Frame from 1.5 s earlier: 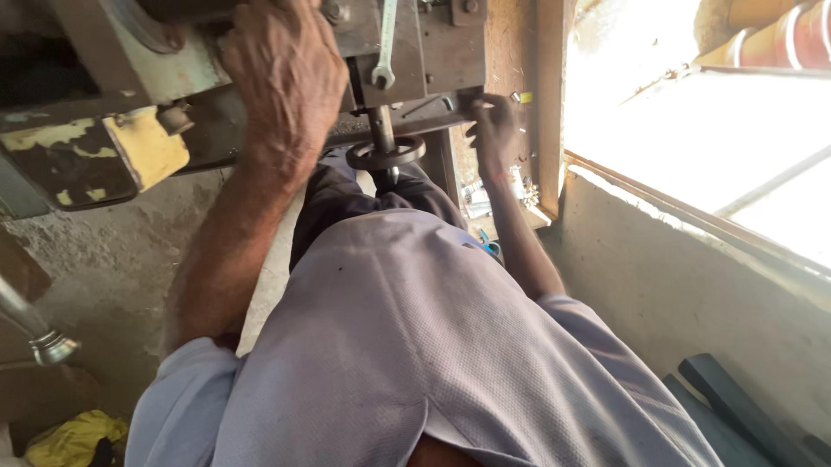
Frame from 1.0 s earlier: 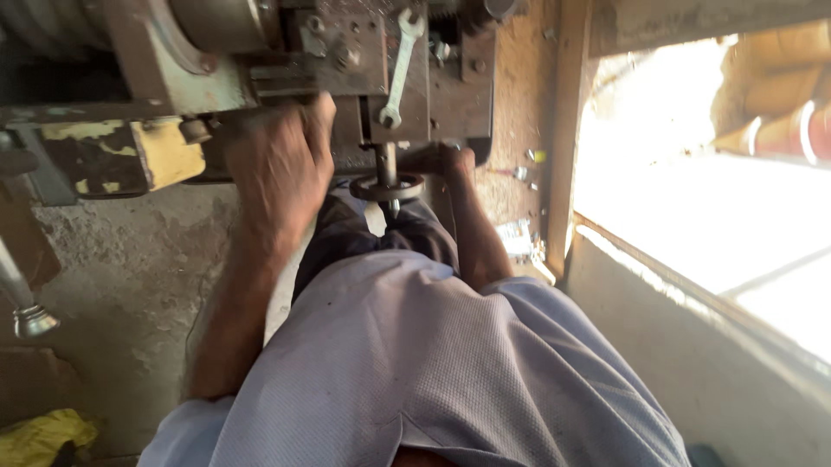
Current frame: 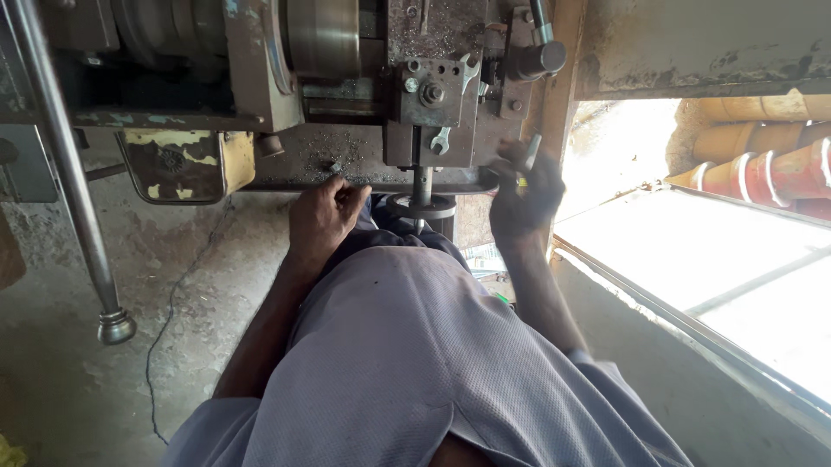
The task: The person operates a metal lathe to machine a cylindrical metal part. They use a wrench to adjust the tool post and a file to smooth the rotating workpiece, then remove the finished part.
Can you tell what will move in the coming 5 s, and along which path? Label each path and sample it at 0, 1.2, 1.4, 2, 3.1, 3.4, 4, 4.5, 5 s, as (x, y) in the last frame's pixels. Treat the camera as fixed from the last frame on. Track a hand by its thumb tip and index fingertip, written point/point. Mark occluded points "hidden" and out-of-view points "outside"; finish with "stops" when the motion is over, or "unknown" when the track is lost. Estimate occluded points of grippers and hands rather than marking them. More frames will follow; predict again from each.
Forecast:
L-shaped metal wrench: (530, 156) (440, 71) (444, 69) (461, 70) (481, 67) (467, 69) (448, 62) (449, 84) (430, 83)
left hand: (368, 190)/(351, 196) (421, 108)/(416, 60) (424, 103)/(420, 58) (422, 100)/(419, 56) (417, 96)/(416, 58) (419, 99)/(418, 59) (423, 99)/(422, 60) stops
right hand: (503, 153)/(498, 153) (441, 80)/(453, 68) (447, 74)/(453, 56) (522, 32)/(502, 42) (582, 46)/(527, 41) (563, 34)/(520, 34) outside (404, 192)/(435, 131) (396, 151)/(399, 80)

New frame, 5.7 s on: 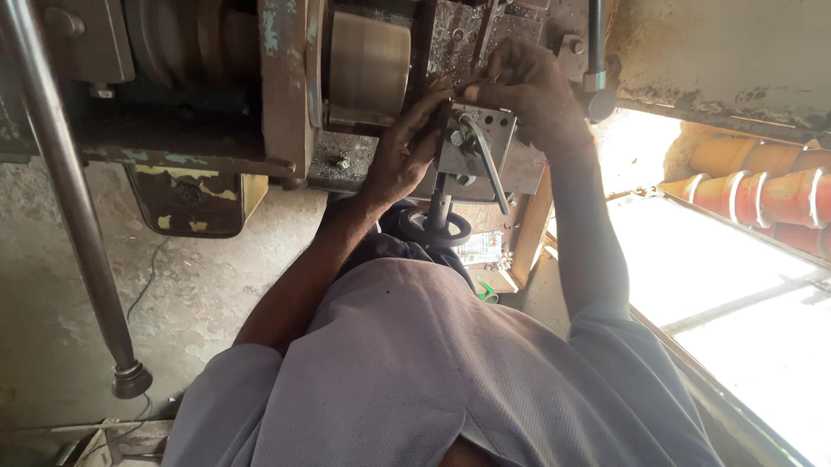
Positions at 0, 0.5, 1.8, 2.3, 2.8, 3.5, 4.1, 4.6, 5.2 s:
small flat metal cutting tool bit: hidden hidden (468, 80) (483, 66) (634, 72) hidden hidden outside (658, 254)
left hand: (444, 135)/(447, 93) (437, 136)/(441, 93) (437, 139)/(439, 105) (435, 136)/(436, 103) (418, 127)/(414, 89) (415, 121)/(417, 82) (414, 110)/(415, 71) (412, 111)/(415, 71) (400, 113)/(399, 75)
right hand: (472, 95)/(497, 83) (458, 102)/(482, 83) (452, 97)/(458, 54) (502, 67)/(530, 49) (652, 89)/(661, 97) outside outside outside (655, 275)/(685, 252)

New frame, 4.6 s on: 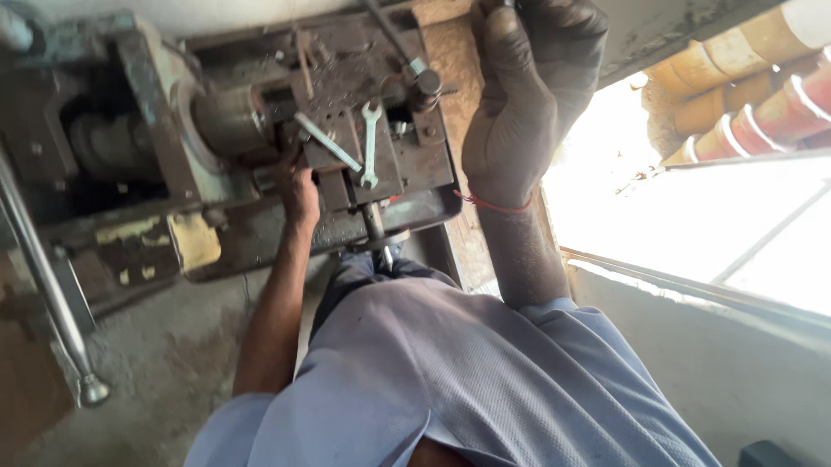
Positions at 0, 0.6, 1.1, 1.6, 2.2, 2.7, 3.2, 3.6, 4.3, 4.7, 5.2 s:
small flat metal cutting tool bit: (509, 4) (359, 87) (292, 179) (288, 212) (277, 216) (282, 214) (299, 212) (311, 205) (365, 153) (361, 104) (311, 118)
left hand: (308, 149)/(305, 125) (306, 157)/(298, 134) (298, 163)/(290, 135) (300, 163)/(289, 138) (297, 164)/(289, 142) (300, 165)/(289, 142) (298, 168)/(289, 145) (301, 168)/(292, 146) (305, 167)/(298, 144) (314, 162)/(296, 138) (321, 166)/(305, 142)
right hand: (509, 27)/(549, 21) (368, 102)/(380, 79) (306, 187)/(286, 175) (299, 220)/(283, 209) (293, 225)/(277, 212) (299, 232)/(294, 210) (314, 232)/(314, 206) (325, 226)/(324, 200) (362, 162)/(366, 131) (359, 109)/(365, 93) (314, 114)/(312, 107)

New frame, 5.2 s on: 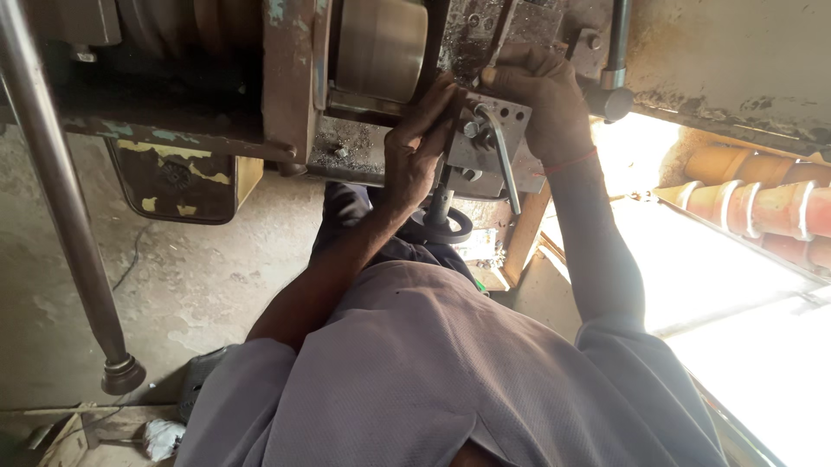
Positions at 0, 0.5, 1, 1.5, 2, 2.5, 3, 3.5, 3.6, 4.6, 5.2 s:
left hand: (446, 128)/(447, 91) (457, 128)/(457, 95) (453, 129)/(454, 95) (453, 128)/(454, 94) (453, 127)/(454, 93) (450, 127)/(452, 93) (449, 129)/(449, 97) (446, 129)/(447, 98) (446, 130)/(447, 97) (440, 126)/(442, 92) (433, 152)/(429, 115)
right hand: (492, 76)/(494, 62) (482, 83)/(482, 62) (476, 82)/(475, 60) (478, 85)/(471, 65) (475, 83)/(467, 68) (470, 87)/(461, 76) (471, 84)/(462, 75) (467, 84)/(460, 71) (466, 84)/(460, 69) (460, 81)/(461, 61) (459, 78)/(460, 58)

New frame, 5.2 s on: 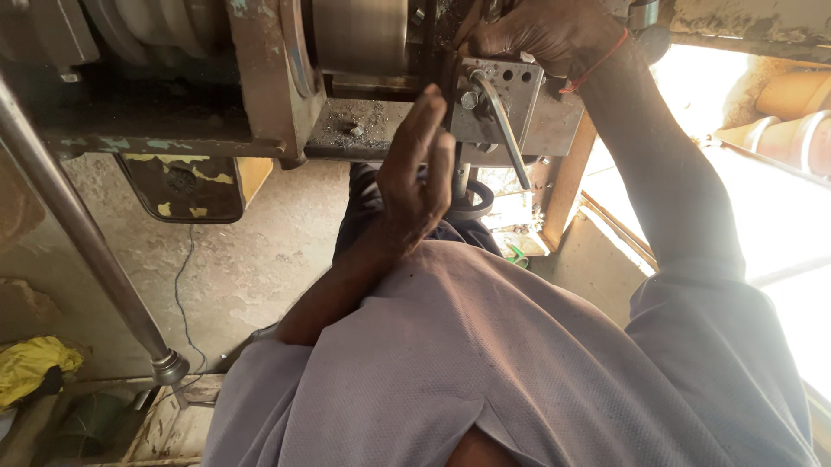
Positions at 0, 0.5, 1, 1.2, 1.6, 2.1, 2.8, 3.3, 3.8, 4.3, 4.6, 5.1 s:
left hand: (446, 133)/(437, 93) (481, 116)/(468, 95) (489, 123)/(470, 91) (492, 121)/(470, 96) (491, 122)/(478, 102) (438, 122)/(448, 89) (454, 111)/(458, 89) (453, 100)/(455, 79) (460, 95)/(462, 46) (455, 88)/(458, 40) (453, 88)/(456, 38) (459, 94)/(461, 42)
right hand: (467, 46)/(466, 21) (473, 49)/(470, 27) (474, 47)/(471, 22) (474, 52)/(471, 25) (473, 52)/(472, 28) (472, 56)/(470, 34) stops

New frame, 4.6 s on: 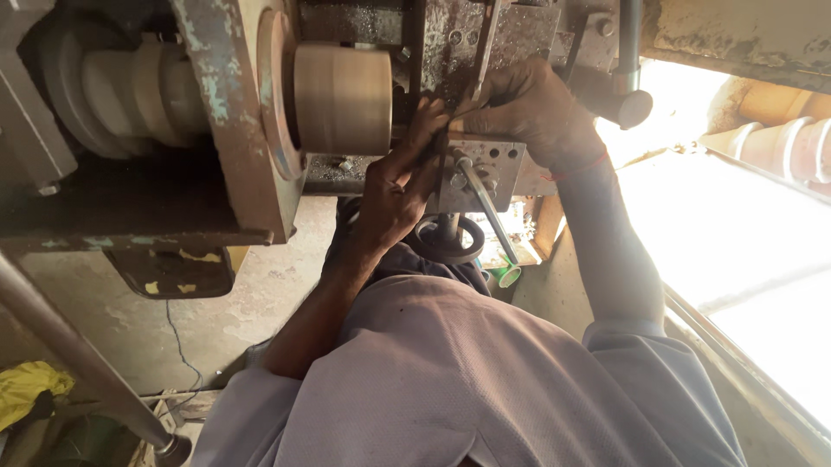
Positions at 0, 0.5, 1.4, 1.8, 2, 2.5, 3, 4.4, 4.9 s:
L-shaped metal wrench: (487, 208) (487, 208) (487, 208) (487, 208) (487, 208) (487, 208) (487, 208) (458, 169) (505, 202)
left hand: (439, 161)/(441, 116) (445, 168)/(446, 121) (439, 157)/(439, 111) (443, 162)/(444, 120) (439, 165)/(445, 124) (440, 168)/(445, 127) (437, 168)/(444, 128) (416, 173)/(434, 130) (435, 168)/(443, 127)
right hand: (461, 127)/(461, 118) (462, 127)/(458, 119) (463, 124)/(454, 112) (464, 127)/(457, 113) (464, 127)/(454, 114) (466, 129)/(456, 118) (516, 115)/(510, 109) (351, 179)/(344, 175) (562, 178)/(569, 190)

